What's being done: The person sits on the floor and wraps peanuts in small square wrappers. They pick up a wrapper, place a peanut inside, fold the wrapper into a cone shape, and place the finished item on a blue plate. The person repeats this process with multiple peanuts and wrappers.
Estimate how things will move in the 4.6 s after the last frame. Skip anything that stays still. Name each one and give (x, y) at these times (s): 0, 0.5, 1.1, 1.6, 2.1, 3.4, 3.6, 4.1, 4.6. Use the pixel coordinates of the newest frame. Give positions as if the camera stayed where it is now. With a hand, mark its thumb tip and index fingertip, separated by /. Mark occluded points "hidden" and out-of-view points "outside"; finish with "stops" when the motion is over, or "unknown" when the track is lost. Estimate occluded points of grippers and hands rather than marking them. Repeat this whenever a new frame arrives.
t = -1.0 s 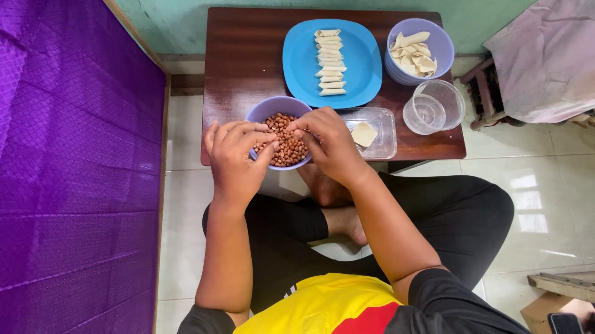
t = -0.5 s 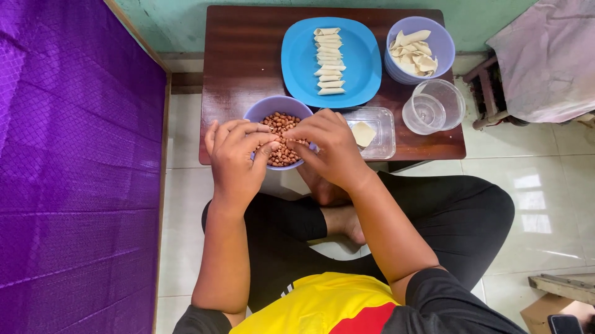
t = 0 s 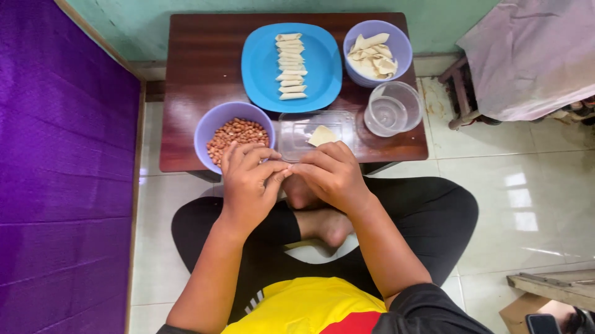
left hand: (294, 168)/(289, 168) (324, 158)/(323, 147) (324, 152)/(322, 145) (325, 150)/(322, 146) (323, 149)/(320, 147) stops
right hand: (296, 165)/(294, 169) (358, 132)/(357, 131) (336, 141)/(335, 139) (334, 143)/(333, 141) (335, 147)/(332, 145) (334, 151)/(332, 149) (334, 151)/(332, 149) (334, 151)/(331, 146) (338, 147)/(335, 142)

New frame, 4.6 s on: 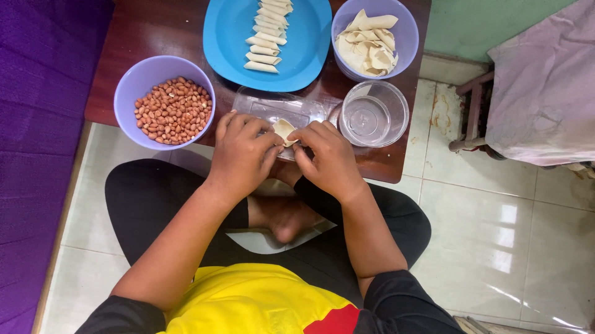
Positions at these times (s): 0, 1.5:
small square cream pastry wrapper: (285, 133) (294, 150)
right hand: (294, 147)/(290, 141) (284, 154)/(292, 145)

